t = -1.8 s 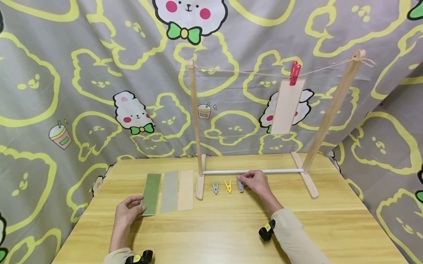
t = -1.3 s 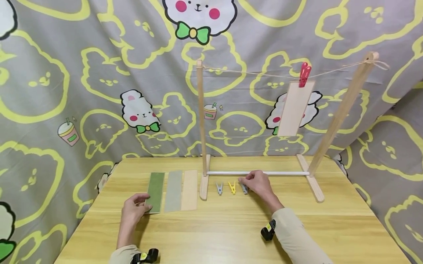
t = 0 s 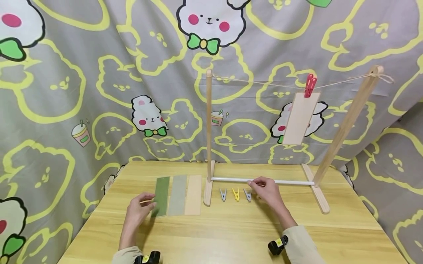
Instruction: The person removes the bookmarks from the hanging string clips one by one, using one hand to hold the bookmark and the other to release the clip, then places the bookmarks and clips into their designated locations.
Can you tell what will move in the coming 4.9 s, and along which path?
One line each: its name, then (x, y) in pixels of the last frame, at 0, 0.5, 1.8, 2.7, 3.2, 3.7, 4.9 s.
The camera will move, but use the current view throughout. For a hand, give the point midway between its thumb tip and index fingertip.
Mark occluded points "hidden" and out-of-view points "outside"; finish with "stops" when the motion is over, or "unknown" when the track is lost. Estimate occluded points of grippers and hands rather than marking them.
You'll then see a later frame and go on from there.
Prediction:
left hand: (154, 202) (160, 199) (185, 189) (217, 178) (238, 171) (252, 161) (267, 145)
right hand: (251, 185) (256, 184) (280, 179) (298, 168) (311, 163) (321, 157) (334, 114)

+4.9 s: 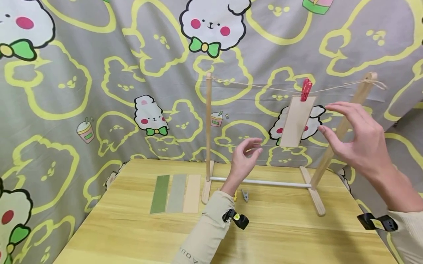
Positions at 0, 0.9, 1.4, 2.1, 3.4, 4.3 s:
cream bookmark: (297, 122) (297, 122) (297, 122) (300, 122) (296, 126) (286, 129)
red clothespin: (306, 90) (306, 90) (306, 90) (306, 90) (309, 91) (314, 80)
left hand: (264, 146) (278, 142) (285, 140) (290, 142) (282, 143) (273, 146)
right hand: (326, 117) (320, 92) (312, 83) (307, 76) (311, 81) (320, 68)

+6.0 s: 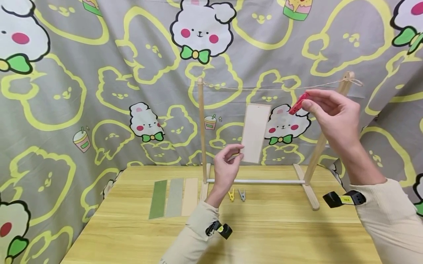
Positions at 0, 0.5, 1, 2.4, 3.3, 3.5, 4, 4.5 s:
cream bookmark: (255, 133) (246, 134) (230, 137) (191, 146) (163, 149) (157, 149) (145, 150) (139, 152)
red clothespin: (299, 104) (301, 112) (298, 121) (288, 144) (286, 154) (285, 155) (281, 158) (279, 159)
left hand: (244, 151) (236, 153) (221, 156) (185, 168) (159, 171) (153, 170) (142, 171) (135, 173)
right hand: (308, 98) (312, 106) (310, 116) (299, 141) (296, 150) (296, 152) (291, 154) (287, 155)

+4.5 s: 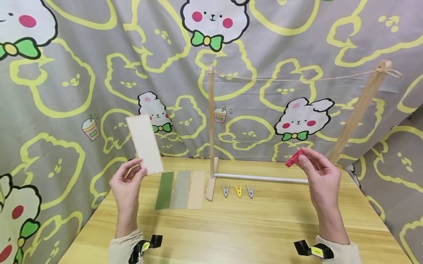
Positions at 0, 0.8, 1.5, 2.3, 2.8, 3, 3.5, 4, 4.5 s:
cream bookmark: (145, 144) (143, 151) (145, 156) (145, 162) (148, 171) (148, 173) (147, 178) (146, 182) (146, 184)
red clothespin: (294, 158) (288, 162) (282, 167) (277, 172) (276, 175) (275, 177) (274, 180) (273, 185) (269, 189)
left hand: (141, 165) (140, 169) (140, 174) (139, 178) (139, 185) (139, 187) (136, 192) (136, 196) (136, 198)
right hand: (304, 154) (296, 158) (287, 162) (283, 167) (281, 170) (280, 171) (279, 174) (276, 178) (272, 182)

